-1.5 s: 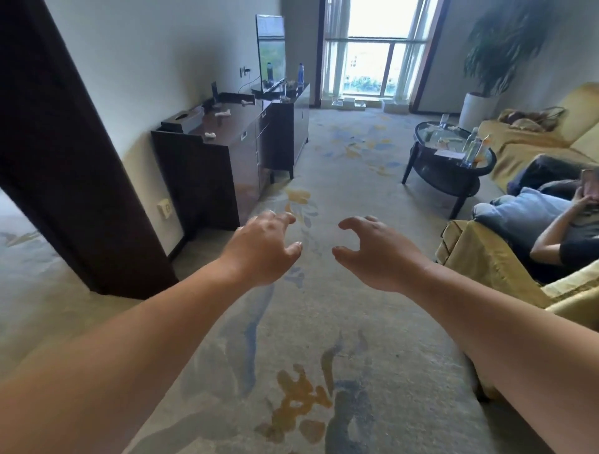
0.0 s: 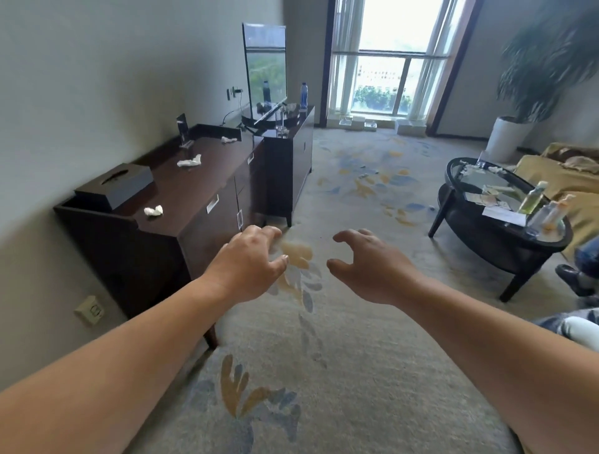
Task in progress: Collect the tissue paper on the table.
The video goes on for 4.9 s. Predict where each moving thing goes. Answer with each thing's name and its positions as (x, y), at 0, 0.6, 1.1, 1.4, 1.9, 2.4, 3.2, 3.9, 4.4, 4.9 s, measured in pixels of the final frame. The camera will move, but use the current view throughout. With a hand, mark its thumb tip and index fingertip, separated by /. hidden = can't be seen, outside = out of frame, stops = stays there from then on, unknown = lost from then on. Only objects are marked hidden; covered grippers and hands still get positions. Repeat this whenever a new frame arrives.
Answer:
crumpled white tissue: (190, 162) (190, 162) (190, 162) (190, 162) (190, 162) (190, 162) (190, 162) (190, 162) (192, 162) (207, 136)
left hand: (288, 252)/(281, 228) (272, 181)/(266, 172) (248, 154)/(240, 148) (215, 154)/(207, 149) (168, 177)/(161, 177) (159, 208)/(160, 205) (180, 154)/(184, 151) (192, 151)/(197, 151) (196, 165)/(195, 162) (203, 135)/(201, 133)
right hand: (327, 252)/(332, 227) (290, 177)/(291, 166) (260, 150)/(258, 142) (226, 149)/(224, 143) (183, 161)/(180, 158) (185, 172)/(182, 172) (200, 137)/(198, 135) (217, 130)/(214, 130) (213, 135)/(212, 137) (217, 126)/(216, 126)

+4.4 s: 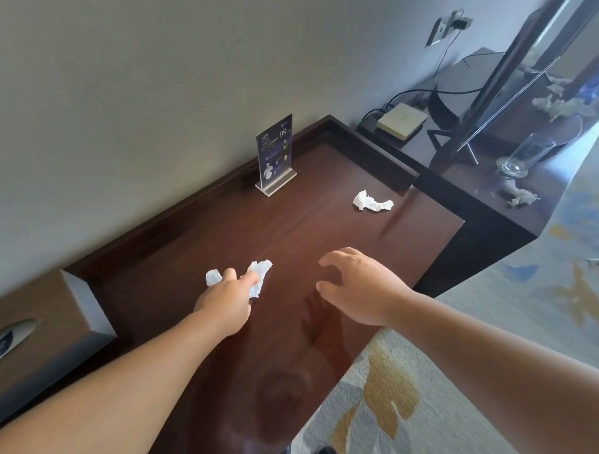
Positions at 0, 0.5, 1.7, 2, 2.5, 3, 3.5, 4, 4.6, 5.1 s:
crumpled white tissue: (245, 279) (303, 244) (339, 214) (348, 207) (387, 194) (513, 193) hidden hidden hidden hidden
crumpled white tissue: (372, 202) (372, 202) (370, 212) (379, 201) (422, 201) (554, 210) hidden hidden hidden hidden
crumpled white tissue wad: (519, 195) (519, 195) (519, 195) (519, 195) (519, 195) (519, 195) (519, 195) (519, 195) (527, 198) (563, 190)
left hand: (247, 297)/(253, 279) (296, 235)/(288, 238) (352, 207)/(344, 216) (357, 207)/(351, 206) (390, 192)/(399, 190) (526, 190)/(526, 193) outside (559, 184)/(558, 178) (524, 195)/(529, 188) (565, 186)/(563, 185)
right hand: (316, 277)/(316, 256) (347, 235)/(347, 216) (376, 208)/(372, 209) (383, 200)/(378, 200) (425, 195)/(416, 193) (561, 202)/(545, 199) outside outside outside/(598, 177) outside

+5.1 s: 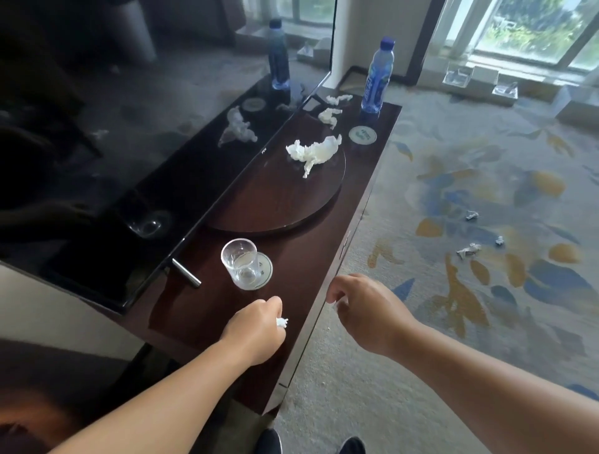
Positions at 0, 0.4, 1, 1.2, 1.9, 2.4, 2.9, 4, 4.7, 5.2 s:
crumpled white tissue: hidden hidden hidden hidden (388, 140) (378, 121) (352, 118) (341, 125) hidden hidden
crumpled white tissue wad: (282, 323) (331, 267) (356, 215) (342, 187) (328, 172) (332, 160) (303, 152) (299, 144) (300, 155) (302, 161)
small crumpled white tissue: (296, 151) (296, 151) (296, 151) (296, 151) (296, 151) (296, 151) (296, 151) (304, 139) hidden hidden
large crumpled white tissue: (320, 153) (320, 153) (320, 153) (320, 153) (320, 153) (320, 153) (320, 153) (320, 153) (316, 158) (317, 168)
left hand: (277, 321)/(276, 319) (322, 261)/(336, 269) (369, 205)/(359, 218) (349, 183)/(345, 185) (326, 164)/(334, 165) (334, 149)/(330, 153) (300, 147)/(301, 147) (299, 141)/(298, 139) (304, 149)/(302, 156) (305, 153)/(301, 162)
right hand: (343, 294)/(325, 297) (416, 246)/(389, 249) (437, 195)/(418, 195) (425, 166)/(401, 170) (388, 131)/(378, 137) (379, 121)/(366, 121) (349, 119)/(341, 118) (339, 126)/(330, 126) (325, 150)/(307, 146) (327, 151)/(317, 155)

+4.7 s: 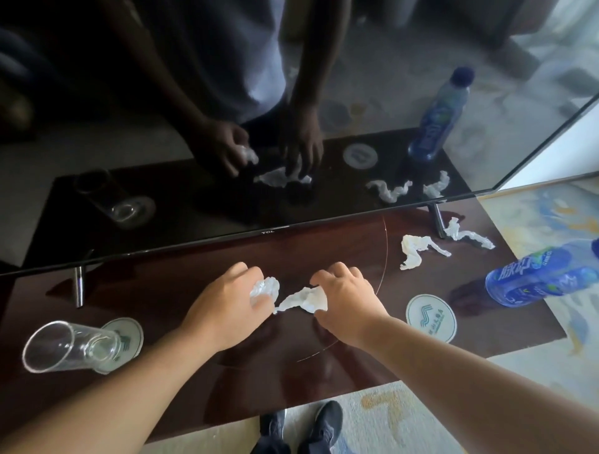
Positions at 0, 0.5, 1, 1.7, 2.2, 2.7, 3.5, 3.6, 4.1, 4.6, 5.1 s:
crumpled white tissue wad: (265, 289) (264, 296) (305, 275) (423, 271) (487, 281) (482, 247) (438, 246) (439, 246) (440, 241) (442, 237) (463, 232)
large crumpled white tissue: (306, 300) (301, 309) (346, 300) (474, 302) (564, 292) (549, 250) (472, 262) (471, 267) (474, 274) (469, 268) (486, 269)
twisted white tissue: (418, 248) (418, 248) (418, 248) (418, 248) (418, 248) (418, 248) (418, 248) (418, 248) (426, 246) (438, 237) hidden
left hand: (265, 291)/(250, 299) (268, 294)/(247, 302) (301, 277)/(306, 271) (414, 271)/(414, 273) (480, 286)/(490, 279) (475, 250)/(485, 248) (436, 247)/(444, 231) (435, 251)/(442, 237) (423, 252)/(428, 247) (432, 240)/(435, 236) (459, 234)/(454, 234)
right hand: (318, 305)/(310, 276) (331, 304)/(316, 295) (378, 291)/(356, 281) (506, 292)/(476, 279) (577, 295)/(563, 299) (570, 251)/(540, 248) (487, 262)/(466, 251) (484, 268)/(467, 258) (486, 273)/(467, 262) (482, 267)/(461, 256) (498, 268)/(478, 252)

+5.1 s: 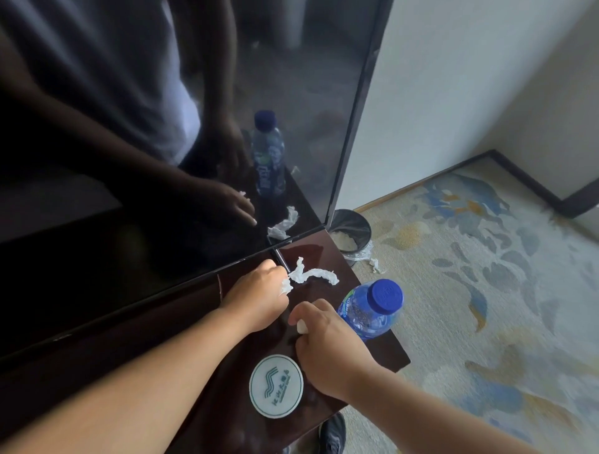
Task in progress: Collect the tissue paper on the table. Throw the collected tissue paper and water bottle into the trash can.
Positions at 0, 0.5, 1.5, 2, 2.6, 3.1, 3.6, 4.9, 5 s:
crumpled white tissue wad: (285, 286) (296, 289) (306, 298) (287, 301) (271, 324) (293, 395) (290, 401) (312, 450) (313, 441)
large crumpled white tissue: (302, 327) (309, 340) (315, 346) (309, 348) (321, 384) (365, 429) (350, 413) hidden hidden
thin twisted white tissue: (313, 273) (313, 273) (319, 290) hidden hidden hidden hidden hidden hidden
left hand: (280, 289)/(277, 289) (291, 284)/(297, 280) (295, 298)/(296, 298) (284, 296)/(281, 289) (258, 328)/(260, 328) (290, 389)/(289, 396) (292, 386)/(294, 390) (336, 414)/(331, 418) (331, 405)/(329, 405)
right hand: (304, 329)/(287, 313) (311, 340)/(294, 325) (316, 346)/(300, 332) (311, 346)/(291, 331) (324, 386)/(297, 369) (368, 436)/(337, 413) (347, 415)/(322, 376) (339, 410)/(278, 403) (326, 419)/(277, 376)

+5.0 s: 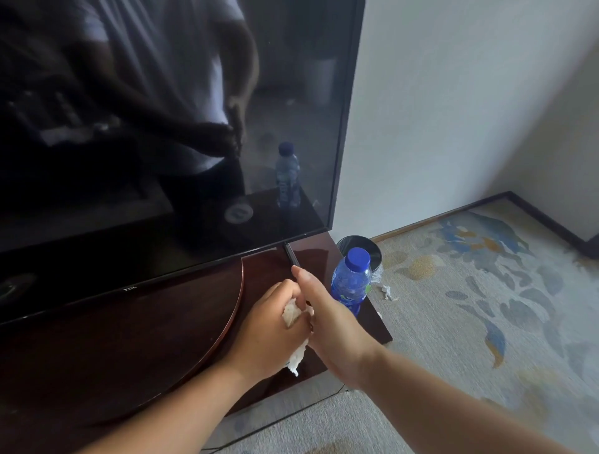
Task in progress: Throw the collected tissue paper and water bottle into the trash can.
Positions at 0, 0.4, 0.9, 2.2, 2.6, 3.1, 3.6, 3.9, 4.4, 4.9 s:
crumpled white tissue wad: (295, 330) (293, 313) (305, 307) (363, 290) (452, 269) (525, 265) (489, 225) (479, 203) (471, 185) (445, 180)
blue plastic water bottle: (350, 280) (350, 280) (350, 280) (421, 284) (510, 281) (583, 271) (535, 218) (520, 194) (507, 166) (470, 163)
left hand: (309, 310)/(307, 308) (297, 301)/(304, 297) (307, 293)/(312, 288) (374, 275)/(378, 272) (460, 272)/(470, 270) (531, 266)/(542, 263) (493, 217)/(502, 213) (481, 194)/(490, 190) (468, 177)/(472, 174) (441, 173)/(444, 170)
right hand: (296, 274)/(274, 274) (328, 305)/(338, 289) (339, 299)/(376, 260) (406, 283)/(437, 253) (500, 279)/(526, 248) (575, 268)/(593, 241) (528, 214)/(542, 193) (515, 190)/(526, 171) (505, 165)/(503, 150) (469, 162)/(463, 149)

